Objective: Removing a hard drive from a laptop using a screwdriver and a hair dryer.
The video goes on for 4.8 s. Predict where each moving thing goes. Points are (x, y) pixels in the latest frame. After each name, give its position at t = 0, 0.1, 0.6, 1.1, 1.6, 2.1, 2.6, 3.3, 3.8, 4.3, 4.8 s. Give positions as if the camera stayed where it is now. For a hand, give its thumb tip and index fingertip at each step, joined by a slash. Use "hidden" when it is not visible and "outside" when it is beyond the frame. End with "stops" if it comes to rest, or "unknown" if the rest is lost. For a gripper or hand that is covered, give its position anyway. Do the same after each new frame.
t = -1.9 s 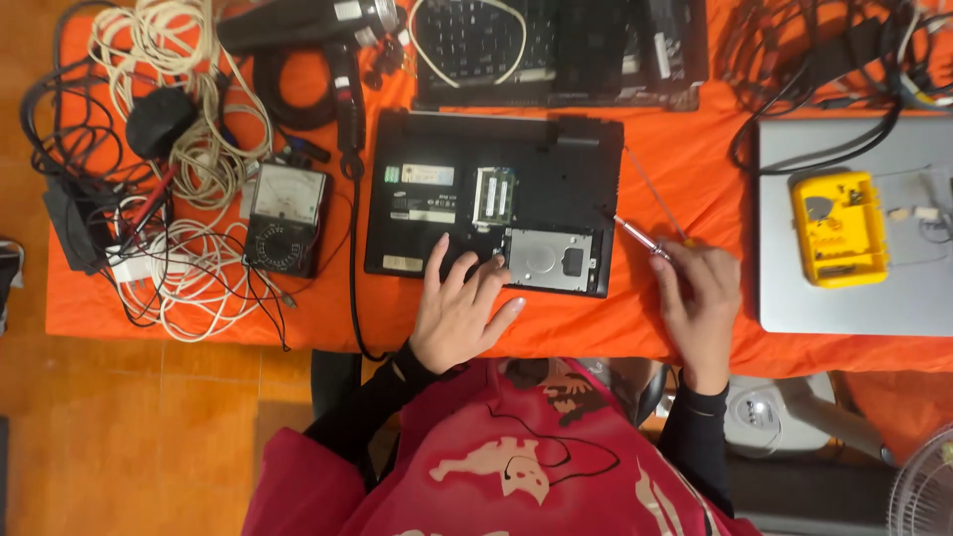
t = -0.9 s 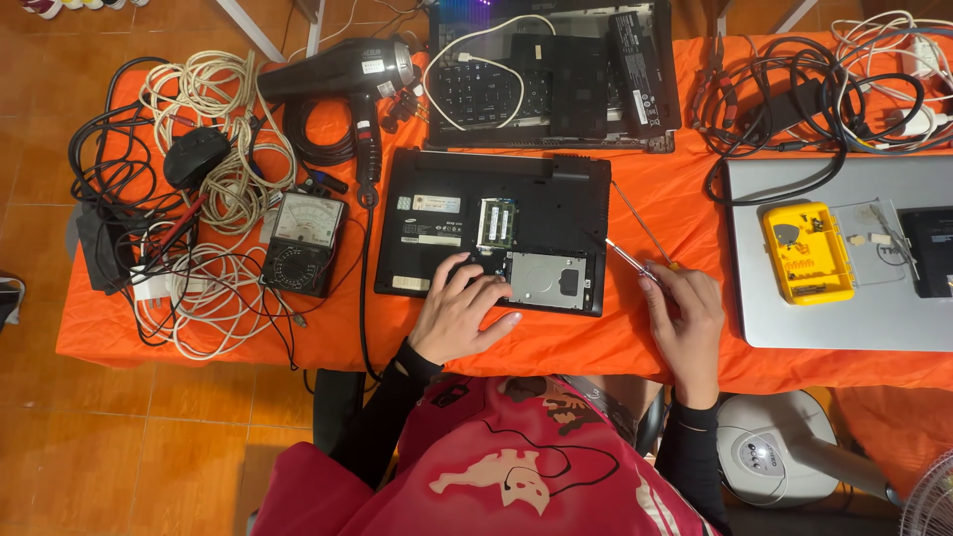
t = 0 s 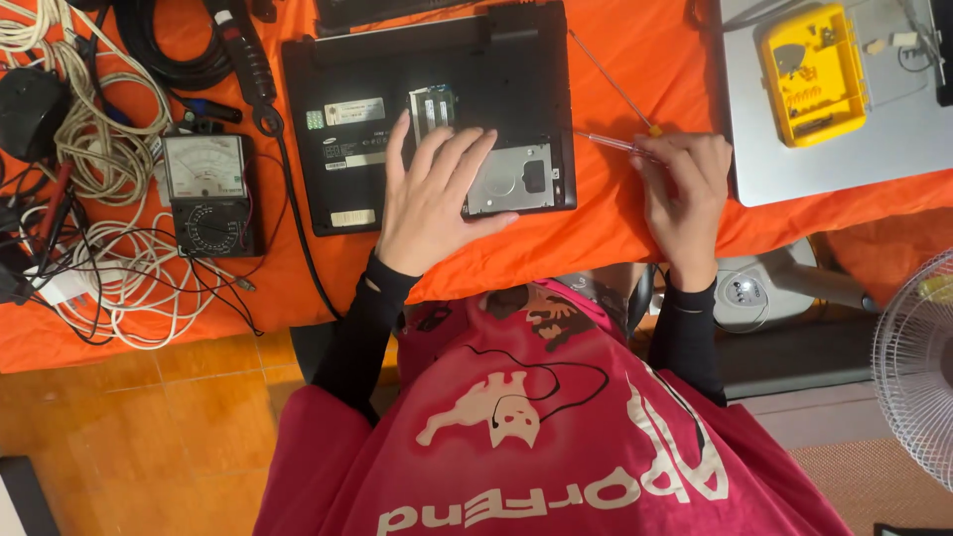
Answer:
clear pink tester screwdriver: (619, 144) (621, 138) (607, 158) (596, 157) (597, 153) (600, 151) (604, 136) (619, 153) (619, 153) (619, 153) hidden
silver hard drive in metal caddy: (511, 179) (511, 179) (511, 179) (511, 179) (511, 179) (515, 178) (514, 176) (519, 172) (504, 174) (445, 120) (405, 59)
left hand: (513, 216)/(486, 131) (516, 213)/(494, 142) (515, 216)/(488, 150) (516, 216)/(490, 151) (518, 216)/(489, 150) (519, 216)/(495, 142) (518, 214)/(498, 143) (521, 208)/(490, 135) (515, 215)/(492, 131) (468, 184)/(449, 104) (451, 120)/(395, 4)
right hand: (635, 156)/(642, 143) (637, 155)/(645, 139) (628, 165)/(627, 152) (628, 165)/(623, 156) (632, 156)/(620, 150) (627, 149)/(623, 153) (627, 137)/(630, 141) (582, 191)/(596, 194) (545, 197)/(559, 195) (521, 157)/(529, 130) (509, 56)/(487, 52)

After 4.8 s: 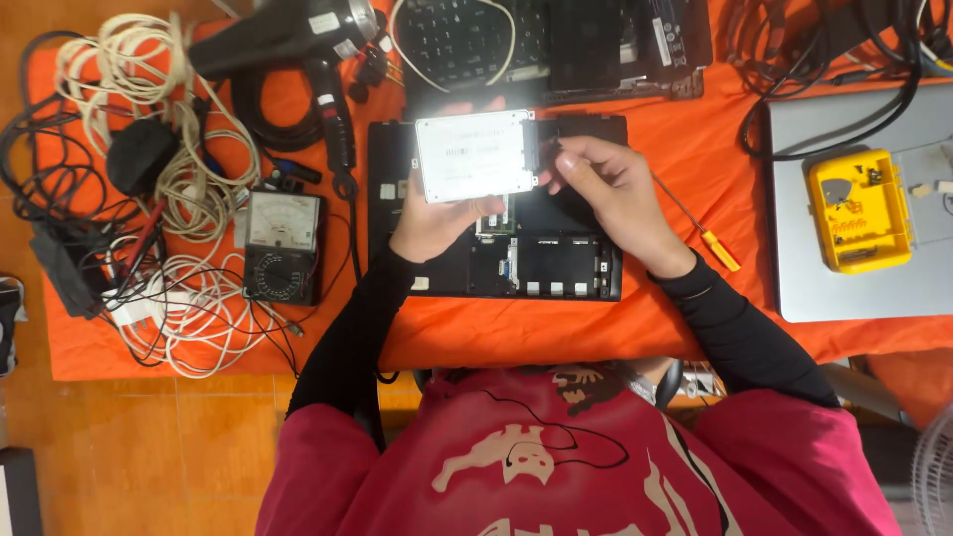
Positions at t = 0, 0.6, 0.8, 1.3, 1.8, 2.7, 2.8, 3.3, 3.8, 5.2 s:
silver hard drive in metal caddy: (474, 155) (494, 162) (501, 164) (501, 166) (493, 164) (486, 222) (483, 232) (486, 225) (487, 229) (464, 220)
small black drive connector cable: (535, 146) (549, 152) (555, 152) (557, 157) (548, 152) (524, 190) (519, 197) (517, 192) (521, 195) (518, 183)
left hand: (507, 211)/(471, 109) (514, 203)/(492, 121) (512, 203)/(488, 120) (504, 204)/(489, 130) (506, 206)/(486, 122) (461, 184)/(516, 192) (465, 187)/(528, 209) (472, 183)/(524, 207) (475, 187)/(522, 197) (491, 216)/(491, 152)
right hand: (563, 160)/(542, 151) (564, 147)/(553, 154) (565, 144)/(554, 150) (573, 147)/(567, 155) (564, 148)/(537, 138) (530, 195)/(522, 180) (525, 202)/(516, 187) (523, 194)/(513, 183) (527, 198)/(519, 188) (534, 190)/(519, 173)

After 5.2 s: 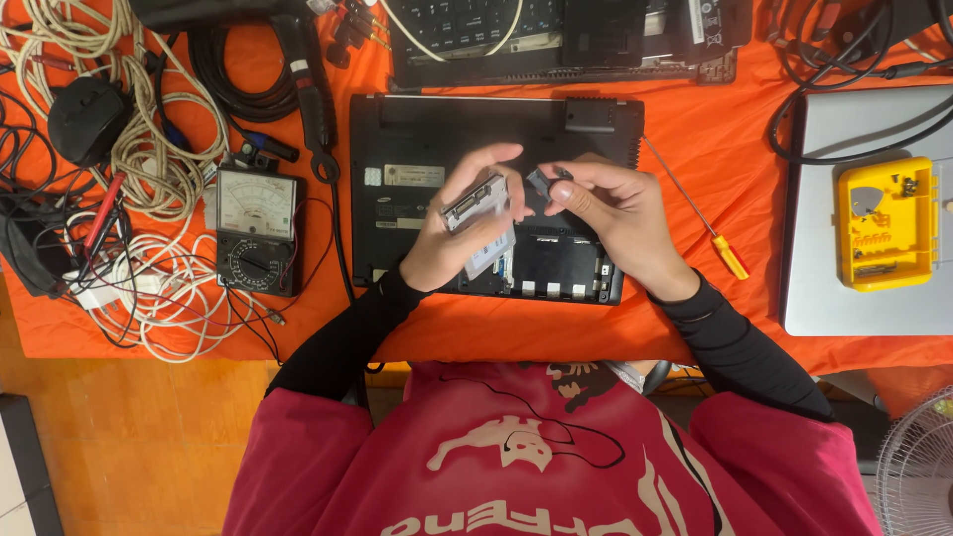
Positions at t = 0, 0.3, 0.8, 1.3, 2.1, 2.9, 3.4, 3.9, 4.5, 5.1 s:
silver hard drive in metal caddy: (482, 223) (483, 218) (463, 227) (468, 228) (463, 232) (466, 252) (317, 213) (352, 229) (352, 152) (343, 181)
small black drive connector cable: (542, 183) (537, 199) (533, 219) (536, 224) (527, 228) (522, 241) (590, 136) (609, 130) (581, 37) hidden
left hand: (512, 222)/(516, 150) (524, 217)/(514, 162) (509, 226)/(500, 186) (514, 232)/(498, 187) (504, 227)/(484, 184) (506, 249)/(499, 191) (356, 210)/(337, 158) (388, 232)/(377, 190) (307, 121)/(292, 59) (321, 227)/(257, 97)
right hand: (559, 192)/(544, 171) (553, 206)/(544, 188) (552, 232)/(548, 222) (560, 225)/(557, 218) (570, 220)/(575, 224) (515, 254)/(529, 231) (591, 162)/(600, 112) (604, 155)/(620, 110) (568, 58)/outside (395, 254)/(378, 156)

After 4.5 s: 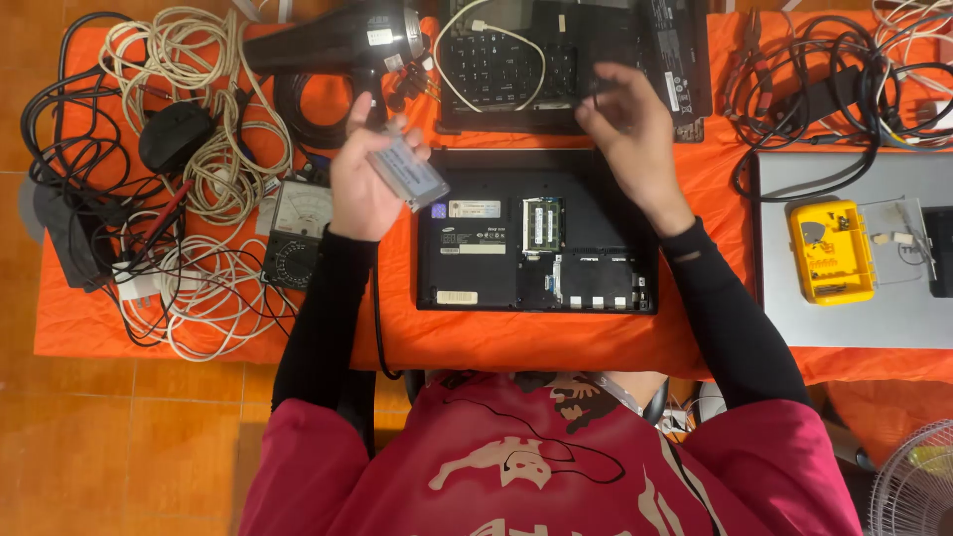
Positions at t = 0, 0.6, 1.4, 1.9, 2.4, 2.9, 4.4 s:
silver hard drive in metal caddy: (407, 171) (415, 178) (273, 126) (243, 138) (340, 113) (384, 120) (425, 145)
black hair dryer: (343, 42) (343, 42) (342, 35) outside (554, 82) (591, 153) (627, 135)
left hand: (381, 139)/(372, 98) (402, 203)/(362, 108) (247, 140)/(248, 93) (213, 165)/(219, 103) (311, 130)/(330, 85) (335, 127)/(393, 90) (446, 168)/(390, 94)
right hand: (581, 114)/(598, 71) (443, 247)/(439, 166) (348, 99)/(392, 96) (402, 61)/(423, 53) (553, 168)/(554, 152) (580, 218)/(577, 210) (599, 207)/(600, 203)

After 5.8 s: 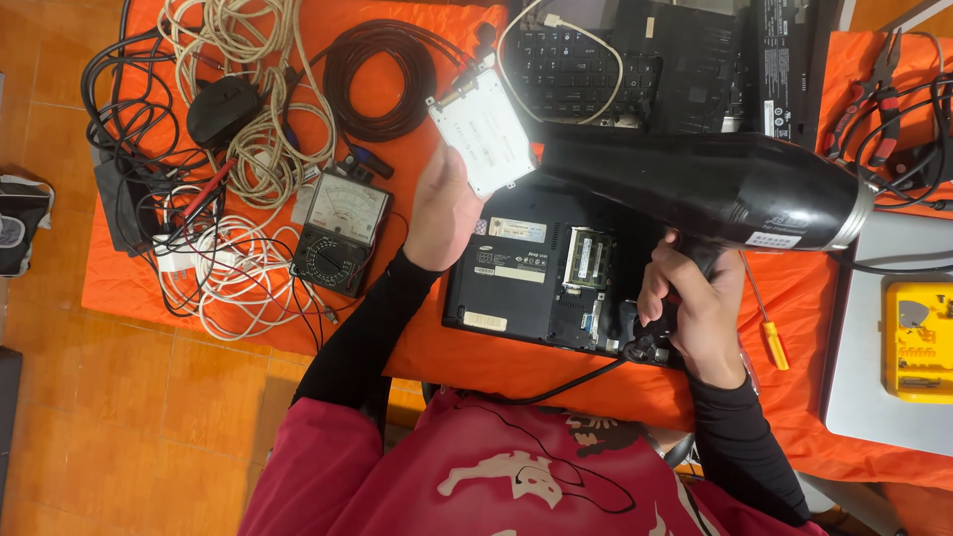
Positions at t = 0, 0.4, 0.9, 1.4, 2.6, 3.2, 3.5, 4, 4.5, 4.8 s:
silver hard drive in metal caddy: (482, 131) (490, 146) (507, 163) (509, 162) (498, 175) (510, 168) (499, 172) (498, 159) (486, 169) (480, 165)
left hand: (454, 151)/(481, 116) (455, 150)/(488, 125) (471, 167)/(497, 145) (468, 145)/(525, 139) (498, 195)/(476, 136) (494, 173)/(492, 138) (500, 183)/(486, 132) (508, 202)/(481, 120) (468, 184)/(479, 128) (473, 182)/(466, 124)

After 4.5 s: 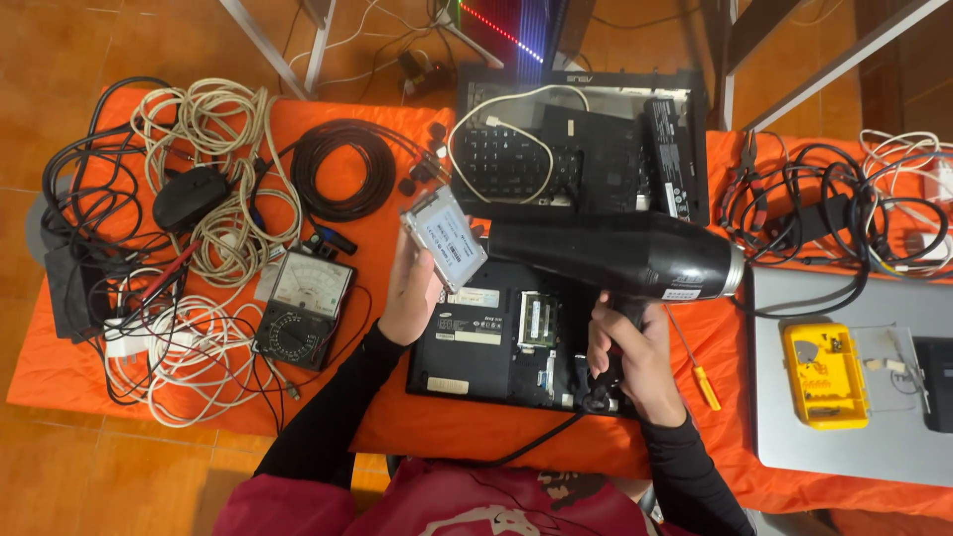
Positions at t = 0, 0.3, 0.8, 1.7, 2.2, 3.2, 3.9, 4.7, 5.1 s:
silver hard drive in metal caddy: (444, 238) (439, 235) (427, 235) (438, 229) (446, 232) (465, 237) (457, 243) (448, 228) (435, 212)
black hair dryer: (625, 255) (625, 258) (614, 256) (625, 252) (631, 252) (644, 254) (654, 253) (636, 253) (629, 255)
left hand: (428, 251)/(436, 204) (432, 249)/(425, 201) (430, 244)/(416, 194) (467, 250)/(417, 191) (474, 255)/(426, 193) (464, 252)/(445, 210) (467, 278)/(452, 206) (416, 219)/(463, 201) (397, 209)/(450, 193)
right hand: (601, 310)/(601, 301) (600, 313)/(596, 304) (595, 316)/(594, 306) (600, 307)/(599, 296) (605, 310)/(604, 298) (612, 312)/(613, 300) (621, 311)/(621, 299) (607, 311)/(605, 305) (602, 313)/(602, 306)

